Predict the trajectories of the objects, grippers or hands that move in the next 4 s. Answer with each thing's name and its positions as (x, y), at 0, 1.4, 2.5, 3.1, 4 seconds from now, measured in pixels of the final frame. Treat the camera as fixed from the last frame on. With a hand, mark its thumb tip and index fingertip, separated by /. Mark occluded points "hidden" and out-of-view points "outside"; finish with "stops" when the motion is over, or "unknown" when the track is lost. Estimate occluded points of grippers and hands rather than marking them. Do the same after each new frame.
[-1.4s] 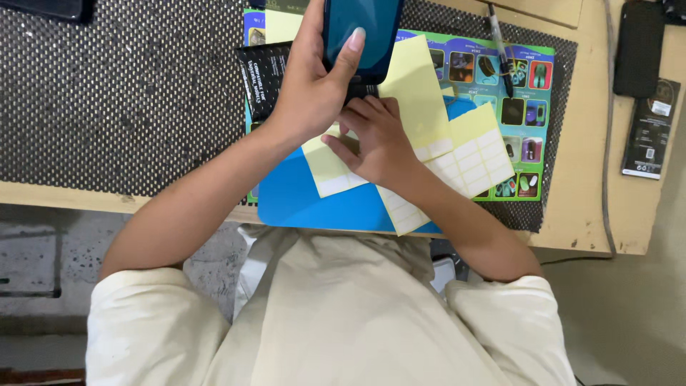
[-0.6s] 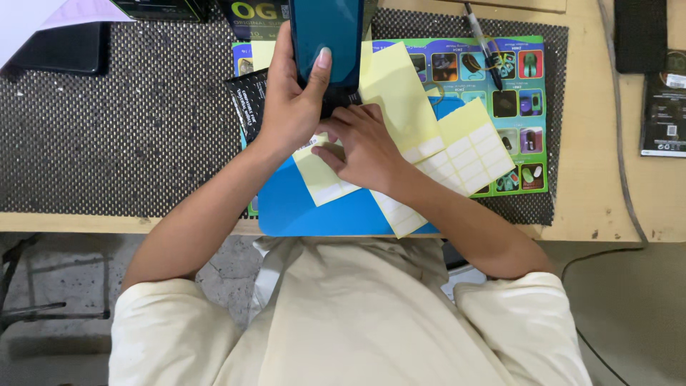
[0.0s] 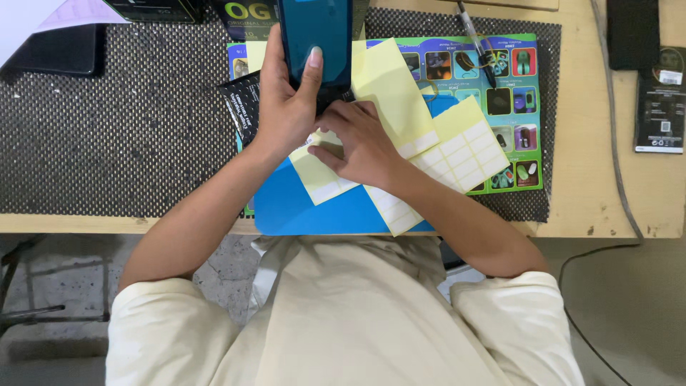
phone screen with blue film: (316, 41) (335, 32) (355, 75) (345, 76) (351, 85)
small white barcode sticker: (310, 139) (404, 18) (408, 44) (360, 109) (357, 110)
left hand: (317, 52)/(309, 23) (341, 68)/(327, 30) (363, 100)/(364, 59) (343, 79)/(355, 72) (353, 99)/(363, 70)
right hand: (312, 149)/(317, 135) (382, 83)/(391, 56) (390, 82)/(419, 57) (366, 104)/(391, 91) (365, 98)/(398, 51)

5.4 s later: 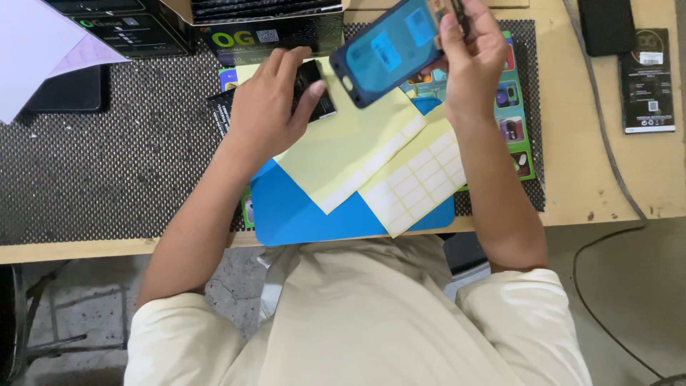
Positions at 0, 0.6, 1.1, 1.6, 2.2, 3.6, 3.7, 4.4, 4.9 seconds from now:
phone screen with blue film: (394, 48) (393, 37) (352, 76) hidden hidden hidden hidden hidden hidden
black SCREEN pouch: (273, 104) (292, 93) (297, 104) (303, 102) (324, 106) (337, 107) (337, 107) (337, 107) hidden
left hand: (320, 88)/(307, 53) (347, 115)/(300, 45) (364, 126)/(323, 53) (365, 124)/(322, 54) (278, 23)/outside (302, 38)/(305, 36) outside unknown
right hand: (441, 18)/outside (443, 26)/outside (352, 94)/(361, 72) (355, 90)/(356, 78) (369, 87)/(366, 71) (420, 39)/(415, 41) (415, 45)/(410, 48) (430, 33)/(421, 37) (421, 42)/(415, 50)

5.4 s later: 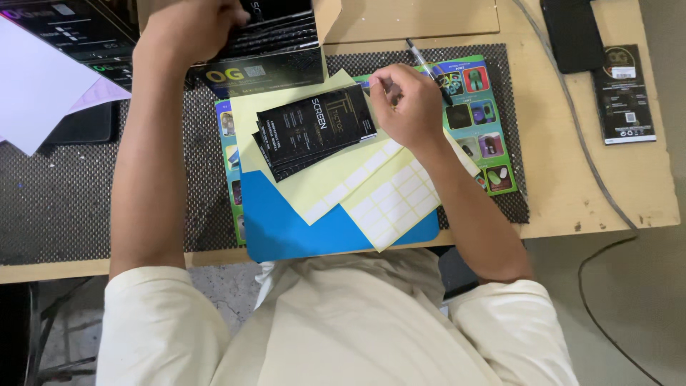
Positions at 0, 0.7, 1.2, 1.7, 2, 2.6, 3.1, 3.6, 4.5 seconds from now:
black SCREEN pouch: (268, 13) (329, 110) (318, 124) hidden hidden hidden hidden hidden hidden
black SCREEN pouch: hidden (252, 20) (268, 19) (318, 84) (321, 124) hidden hidden hidden hidden
stack of black SCREEN pouches: hidden hidden hidden hidden hidden (305, 133) (331, 108) (325, 109) (324, 107)
left hand: (236, 12)/(241, 15) (304, 87)/(295, 82) (248, 12)/(238, 18) (271, 37)/(261, 38) (306, 101)/(293, 91) (314, 150)/(289, 126) (337, 137)/(307, 98) stops
right hand: (377, 81)/(374, 89) (417, 53)/(405, 58) (434, 46)/(415, 54) (415, 46)/(403, 66) (374, 92)/(374, 101) (331, 134)/(338, 70) (333, 126)/(344, 70) (364, 114)/(350, 74) (412, 55)/(409, 62)

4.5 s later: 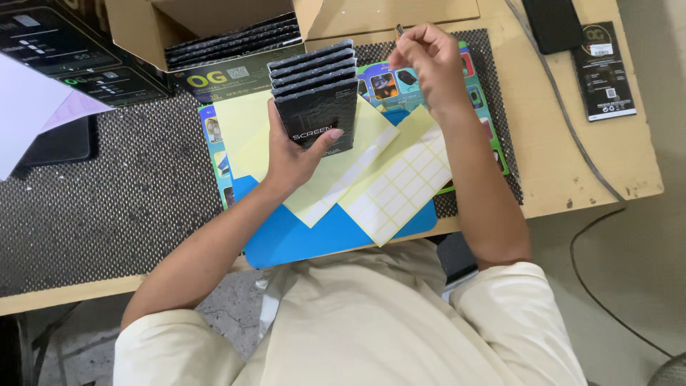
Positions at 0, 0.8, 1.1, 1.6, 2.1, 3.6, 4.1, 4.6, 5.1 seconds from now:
stack of black SCREEN pouches: (315, 101) (321, 106) (323, 107) (322, 114) (330, 109) (320, 122) (310, 136) (313, 122) (317, 127)
yellow rubber band: hidden hidden hidden (336, 125) (377, 96) (309, 114) (292, 115) (291, 107) (294, 108)
left hand: (335, 129)/(298, 94) (339, 137)/(302, 99) (341, 143)/(301, 99) (343, 144)/(306, 100) (344, 144)/(309, 99) (336, 154)/(281, 112) (334, 149)/(320, 141) (304, 144)/(308, 131) (302, 139)/(323, 129)
right hand: (400, 42)/(397, 49) (385, 69)/(420, 62) (336, 162)/(355, 98) (307, 98)/(321, 97) (365, 64)/(384, 126) (286, 194)/(300, 103) (316, 168)/(298, 112) (301, 175)/(292, 106) (312, 194)/(273, 103)

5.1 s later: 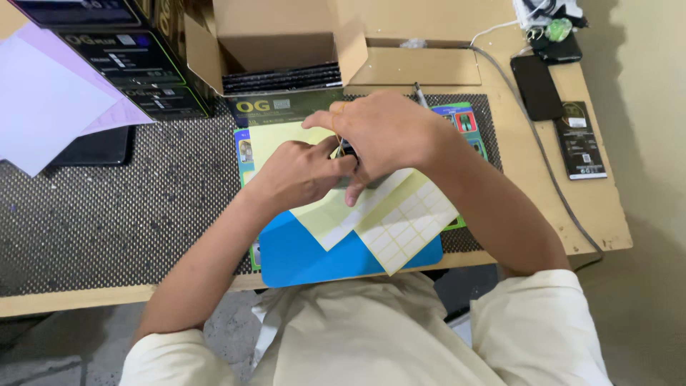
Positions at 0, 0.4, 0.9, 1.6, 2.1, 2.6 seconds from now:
stack of black SCREEN pouches: (354, 157) (355, 163) (373, 147) (367, 142) (356, 106) (306, 47)
yellow rubber band: (342, 137) (339, 149) (366, 158) (366, 163) hidden hidden
left hand: (338, 165)/(359, 159) (358, 190)/(331, 161) (369, 179)/(335, 153) (367, 176)/(331, 165) (348, 131)/(338, 92) (281, 67)/(303, 26)
right hand: (349, 213)/(322, 131) (348, 211)/(300, 124) (391, 183)/(416, 122) (412, 169)/(419, 167) (417, 172)/(416, 170) (415, 175)/(414, 176)

